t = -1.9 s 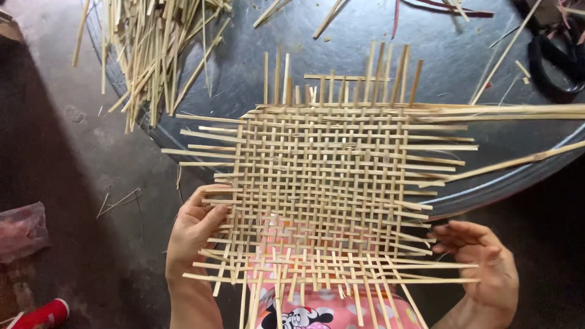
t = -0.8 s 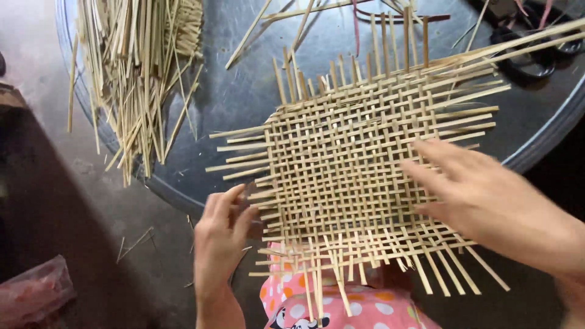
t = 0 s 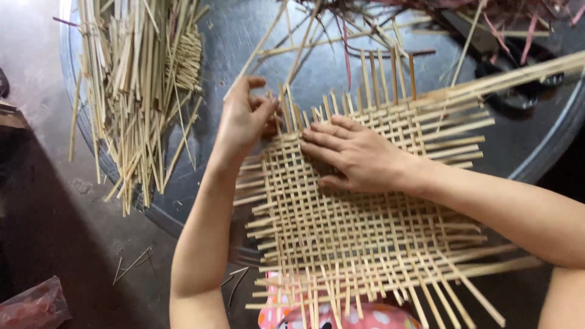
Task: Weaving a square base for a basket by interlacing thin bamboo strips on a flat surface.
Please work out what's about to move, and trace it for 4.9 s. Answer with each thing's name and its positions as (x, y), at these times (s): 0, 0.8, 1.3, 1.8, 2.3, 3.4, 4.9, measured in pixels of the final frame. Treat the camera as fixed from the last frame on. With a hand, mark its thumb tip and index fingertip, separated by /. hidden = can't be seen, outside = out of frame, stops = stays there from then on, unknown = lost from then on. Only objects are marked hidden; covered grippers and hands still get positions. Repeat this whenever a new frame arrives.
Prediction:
left hand: (280, 100)/(266, 82) (278, 134)/(277, 125) (281, 134)/(279, 127) (279, 132)/(279, 140) (277, 127)/(279, 125) (285, 129)/(276, 133) (277, 144)/(283, 138)
right hand: (316, 185)/(300, 144) (304, 173)/(291, 138) (303, 175)/(294, 142) (307, 136)/(291, 115) (311, 131)/(298, 134) (303, 125)/(303, 128) (304, 133)/(308, 136)

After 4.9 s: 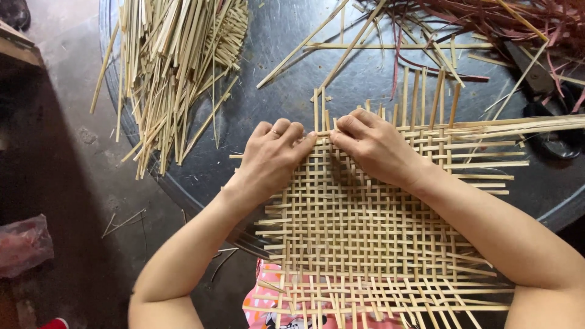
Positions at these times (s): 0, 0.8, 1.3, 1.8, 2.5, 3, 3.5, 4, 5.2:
left hand: (305, 143)/(312, 138) (307, 138)/(302, 134) (311, 124)/(312, 120) (310, 130)/(306, 125) (296, 140)/(284, 142) (305, 157)/(306, 148) (312, 136)/(303, 134) (311, 136)/(309, 131) (308, 131)/(307, 130)
right hand: (336, 137)/(338, 140) (330, 142)/(328, 140) (331, 146)/(324, 145) (331, 144)/(327, 144) (336, 140)/(316, 135) (337, 141)/(321, 135) (337, 134)/(329, 134) (340, 131)/(342, 134) (314, 105)/(319, 76)

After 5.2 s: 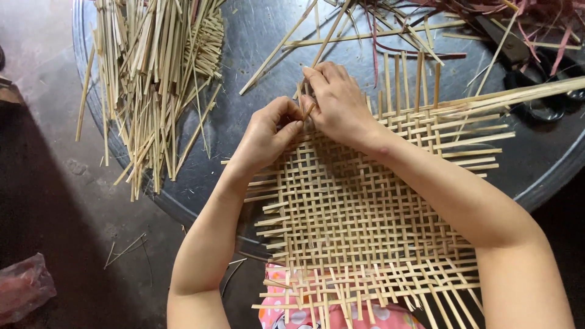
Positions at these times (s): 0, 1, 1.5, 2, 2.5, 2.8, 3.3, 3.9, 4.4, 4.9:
left hand: (300, 124)/(298, 123) (298, 124)/(298, 123) (294, 126)/(295, 123) (293, 127)/(292, 125) (293, 122)/(291, 122) (302, 127)/(301, 123) (307, 132)/(310, 127) (308, 127)/(310, 123) (308, 121)/(308, 122) (313, 155)/(304, 131)
right hand: (302, 98)/(304, 69) (315, 91)/(295, 79) (312, 85)/(290, 77) (300, 89)/(293, 67) (311, 109)/(308, 110) (301, 126)/(298, 123) (325, 117)/(329, 121) (326, 126)/(323, 131) (333, 130)/(322, 132) (321, 127)/(323, 131)

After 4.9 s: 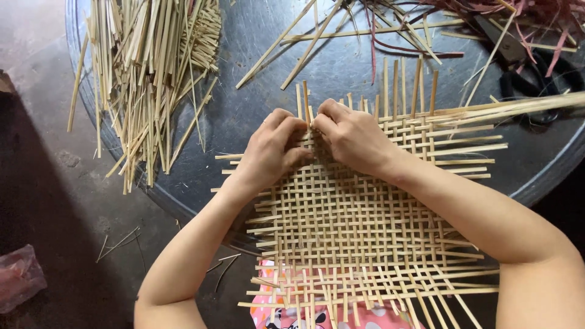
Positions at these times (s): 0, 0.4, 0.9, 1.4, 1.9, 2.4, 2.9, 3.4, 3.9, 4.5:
left hand: (311, 153)/(303, 128) (314, 152)/(304, 142) (311, 150)/(303, 132) (312, 149)/(302, 143) (291, 128)/(287, 125) (291, 113)/(286, 117) (299, 117)/(296, 120) (315, 130)/(314, 125) (319, 129)/(323, 122) (319, 126)/(320, 123)
right hand: (320, 125)/(322, 129) (319, 131)/(324, 133) (318, 133)/(319, 128) (317, 132)/(320, 134) (315, 129)/(316, 129) (316, 134)/(316, 130) (319, 125)/(320, 121) (329, 122)/(325, 127) (328, 121)/(327, 123) (340, 113)/(323, 109)

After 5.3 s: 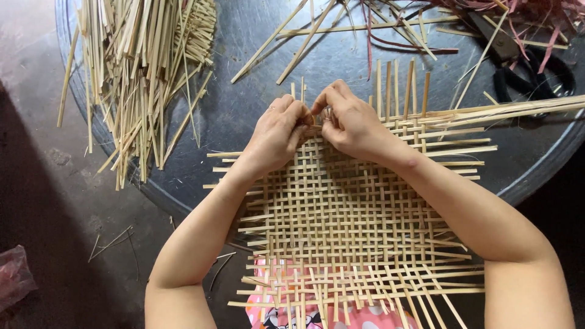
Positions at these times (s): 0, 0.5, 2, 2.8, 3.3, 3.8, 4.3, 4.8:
left hand: (307, 127)/(307, 123) (305, 127)/(307, 124) (314, 140)/(307, 140) (315, 144)/(308, 136) (316, 146)/(311, 138) (316, 137)/(307, 134) (310, 129)/(312, 123) (313, 126)/(314, 125)
right hand: (325, 125)/(316, 114) (325, 126)/(321, 122) (328, 131)/(328, 131) (329, 128)/(327, 128) (329, 126)/(323, 131) (328, 127)/(324, 134) (323, 123)/(323, 129) (319, 130)/(322, 136)

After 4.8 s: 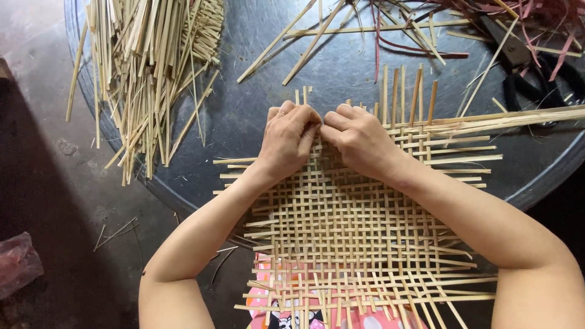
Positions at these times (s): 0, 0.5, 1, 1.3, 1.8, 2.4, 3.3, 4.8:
left hand: (319, 127)/(319, 126) (316, 120)/(314, 113) (321, 131)/(318, 133) (324, 137)/(321, 130) (324, 137)/(322, 133) (322, 139)/(322, 128) (316, 148)/(316, 137) (310, 132)/(315, 125)
right hand: (324, 131)/(327, 137) (341, 116)/(333, 117) (331, 122)/(328, 117) (334, 125)/(334, 123) (330, 127)/(328, 115) (327, 131)/(327, 132) (325, 162)/(320, 150) (341, 160)/(336, 129)

